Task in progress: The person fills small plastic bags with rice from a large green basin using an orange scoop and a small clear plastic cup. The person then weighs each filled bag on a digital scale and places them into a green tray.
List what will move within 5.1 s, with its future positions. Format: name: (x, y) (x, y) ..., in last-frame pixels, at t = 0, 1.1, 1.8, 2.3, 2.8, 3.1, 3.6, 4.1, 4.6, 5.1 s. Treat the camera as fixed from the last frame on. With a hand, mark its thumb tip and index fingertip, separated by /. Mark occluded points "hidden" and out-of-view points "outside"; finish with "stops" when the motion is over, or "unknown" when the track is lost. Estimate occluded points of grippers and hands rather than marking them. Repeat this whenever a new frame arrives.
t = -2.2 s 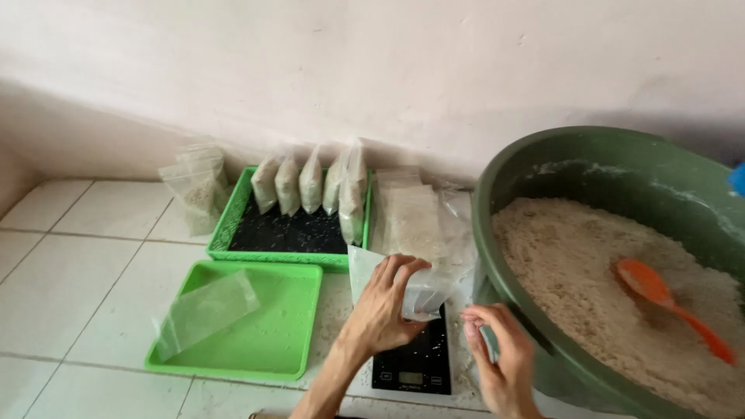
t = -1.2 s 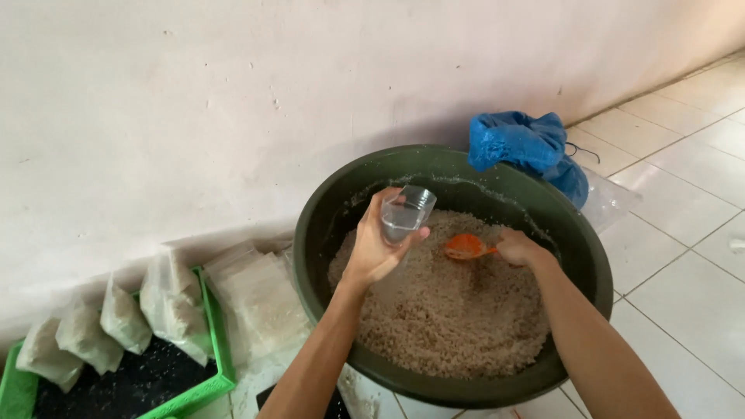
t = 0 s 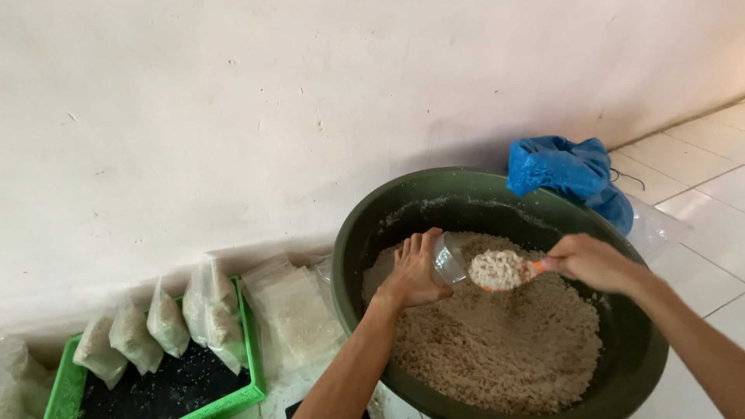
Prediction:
clear plastic bag: (433, 262) (439, 247) (434, 240) (429, 237) (434, 249) (438, 250) (429, 239) (426, 236) (433, 243) (436, 246)
orange plastic scoop: (518, 271) (528, 255) (514, 300) (503, 309) (496, 219) (462, 229) (478, 236) (473, 298) (497, 307) (498, 218)
left hand: (446, 290)/(438, 232) (454, 271)/(436, 210) (447, 268)/(436, 220) (444, 263)/(420, 198) (443, 281)/(428, 216) (447, 275)/(432, 214) (447, 258)/(419, 208) (444, 255)/(411, 212) (438, 274)/(420, 215) (440, 278)/(422, 214)
right hand: (545, 260)/(564, 282) (535, 254)/(546, 250) (533, 296)/(552, 299) (523, 303)/(560, 312) (523, 200)/(562, 215) (475, 198)/(495, 207) (496, 226)/(508, 227) (495, 296)/(522, 302) (522, 296)/(523, 316) (524, 204)/(554, 221)

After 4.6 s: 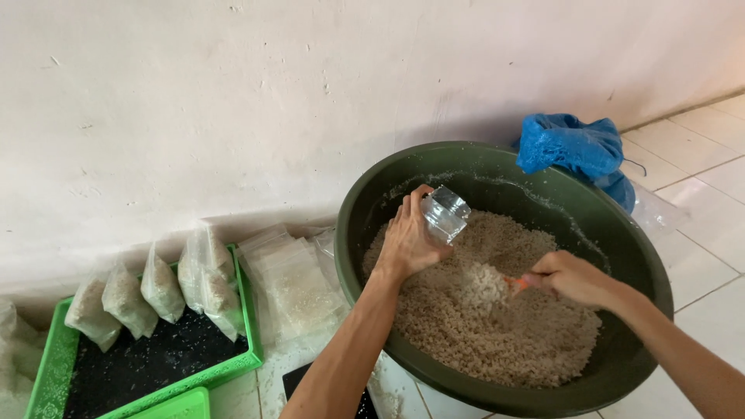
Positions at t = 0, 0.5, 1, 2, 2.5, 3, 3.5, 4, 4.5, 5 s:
orange plastic scoop: (506, 285) (522, 192) (473, 178) (475, 300) (519, 191) (506, 226) (496, 251) (499, 317) (531, 194) (493, 163)
left hand: (444, 251)/(430, 189) (445, 255)/(432, 189) (443, 248)/(426, 186) (445, 241)/(426, 179) (449, 251)/(435, 184) (450, 245)/(432, 183) (449, 236)/(421, 181) (450, 238)/(428, 183) (445, 243)/(423, 181) (459, 240)/(422, 181)
right hand: (526, 277)/(525, 297) (539, 182)/(569, 202) (506, 200)/(511, 198) (501, 293)/(514, 312) (547, 175)/(581, 203) (457, 184)/(465, 187) (519, 254)/(528, 253) (517, 299)/(549, 317) (571, 183)/(593, 215) (521, 154)/(548, 187)

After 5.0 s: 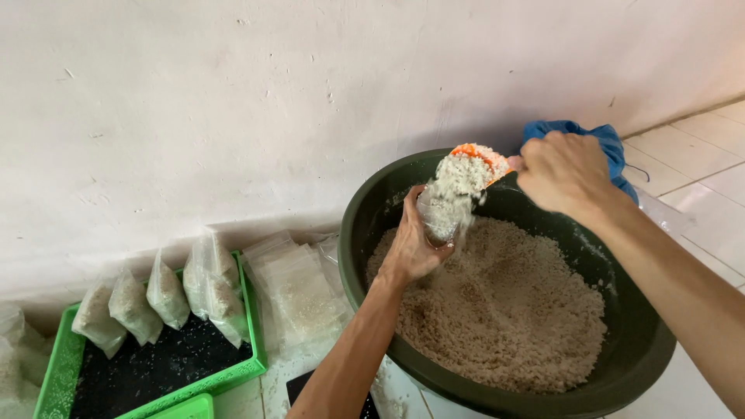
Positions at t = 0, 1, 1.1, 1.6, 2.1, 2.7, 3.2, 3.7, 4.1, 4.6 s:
clear plastic bag: (441, 219) (435, 217) (436, 218) (425, 220) (472, 210) (465, 207) (462, 210) (459, 232) (452, 228) (461, 207)
orange plastic scoop: (490, 165) (492, 276) (525, 289) stops
left hand: (461, 243)/(423, 185) (452, 236)/(427, 189) (455, 231)/(424, 184) (445, 221)/(393, 170) (471, 280)/(455, 222) (465, 276)/(442, 213) (421, 268)/(425, 224) (412, 253)/(416, 238) (412, 261)/(410, 260) (448, 258)/(426, 222)
right hand: (521, 157)/(549, 189) (496, 265)/(503, 265) (469, 258)/(448, 220) (416, 281)/(414, 228) (452, 260)/(456, 214) (446, 232)/(450, 203) (436, 235)/(463, 196) (435, 262)/(449, 215) (434, 254)/(450, 216) (433, 218)/(461, 200)

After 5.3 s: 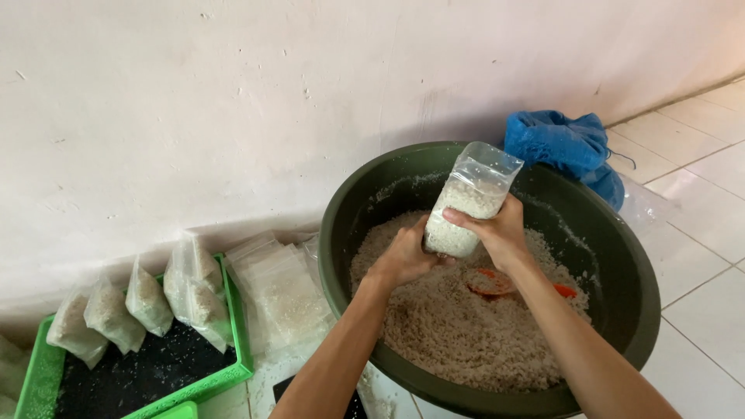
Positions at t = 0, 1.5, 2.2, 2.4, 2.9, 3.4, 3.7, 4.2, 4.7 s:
clear plastic bag: (469, 201) (465, 197) (475, 191) (483, 192) (443, 233) (449, 214) (456, 204) (444, 195) (452, 197)
orange plastic scoop: (511, 286) (511, 286) (511, 286) (511, 286) (511, 286) (511, 286) (511, 286) (512, 274) (556, 194)
left hand: (447, 262)/(443, 227) (443, 254)/(430, 218) (419, 208)/(422, 221) (421, 217)/(411, 218) (405, 253)/(408, 238) (437, 272)/(414, 217) (441, 250)/(435, 208) (443, 236)/(418, 196) (450, 247)/(426, 209)
right hand: (441, 218)/(464, 185) (443, 236)/(472, 178) (435, 221)/(483, 172) (449, 214)/(501, 172) (437, 264)/(445, 215) (432, 230)/(456, 198) (453, 238)/(458, 195) (523, 282)/(522, 270) (577, 202)/(582, 204)

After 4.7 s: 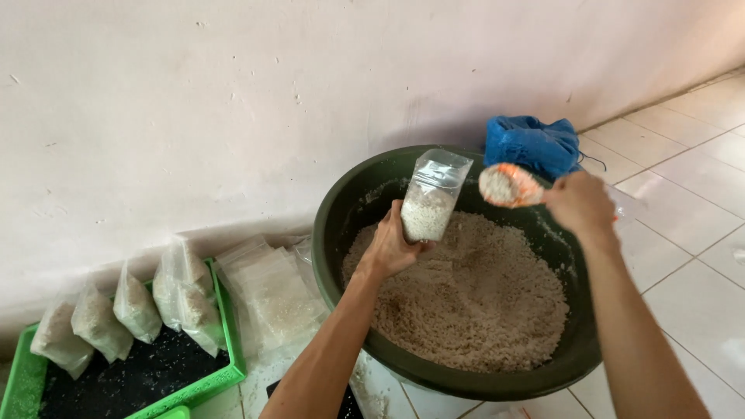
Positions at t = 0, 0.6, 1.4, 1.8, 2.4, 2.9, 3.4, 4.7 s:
clear plastic bag: (433, 198) (446, 209) (438, 196) (438, 200) (443, 208) (442, 205) (445, 203) (453, 180)
orange plastic scoop: (529, 192) (497, 152) (483, 285) (514, 227) (501, 136) (507, 135) (527, 142) (482, 278)
left hand: (432, 245)/(409, 209) (446, 258)/(422, 207) (437, 241)/(417, 207) (438, 247)/(417, 210) (447, 254)/(424, 218) (437, 251)/(421, 215) (445, 255)/(418, 213) (368, 228)/(380, 187)
right hand: (549, 199)/(553, 202) (516, 149)/(522, 154) (497, 270)/(505, 269) (552, 224)/(539, 235) (524, 138)/(529, 146) (535, 140)/(538, 148) (556, 153)/(556, 162) (427, 196)/(459, 160)

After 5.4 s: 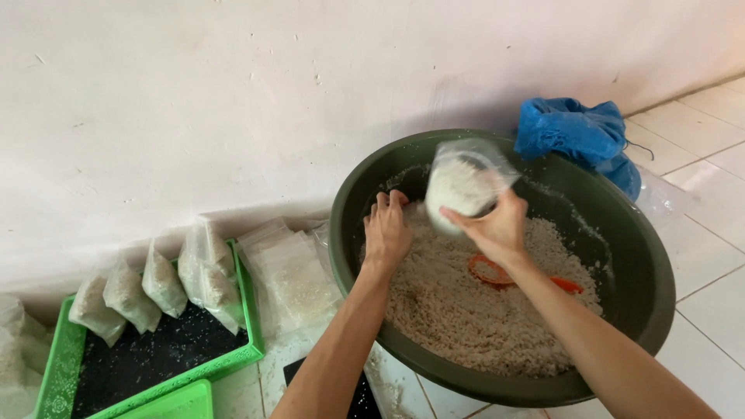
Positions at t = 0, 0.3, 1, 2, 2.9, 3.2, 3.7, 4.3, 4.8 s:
clear plastic bag: (466, 186) (443, 227) (477, 185) (485, 190) (487, 194) (482, 191) (464, 178) (467, 175) (508, 163)
left hand: (398, 227)/(403, 205) (405, 227)/(415, 205) (407, 237)/(406, 211) (471, 260)/(450, 215) (481, 260)/(463, 209) (476, 250)/(459, 199) (466, 236)/(443, 186) (452, 215)/(445, 199) (428, 231)/(437, 217)
right hand: (439, 210)/(472, 174) (438, 264)/(449, 215) (446, 209)/(479, 170) (467, 218)/(485, 181) (470, 221)/(488, 187) (467, 220)/(482, 180) (487, 232)/(483, 184) (452, 243)/(464, 188) (470, 213)/(506, 173)

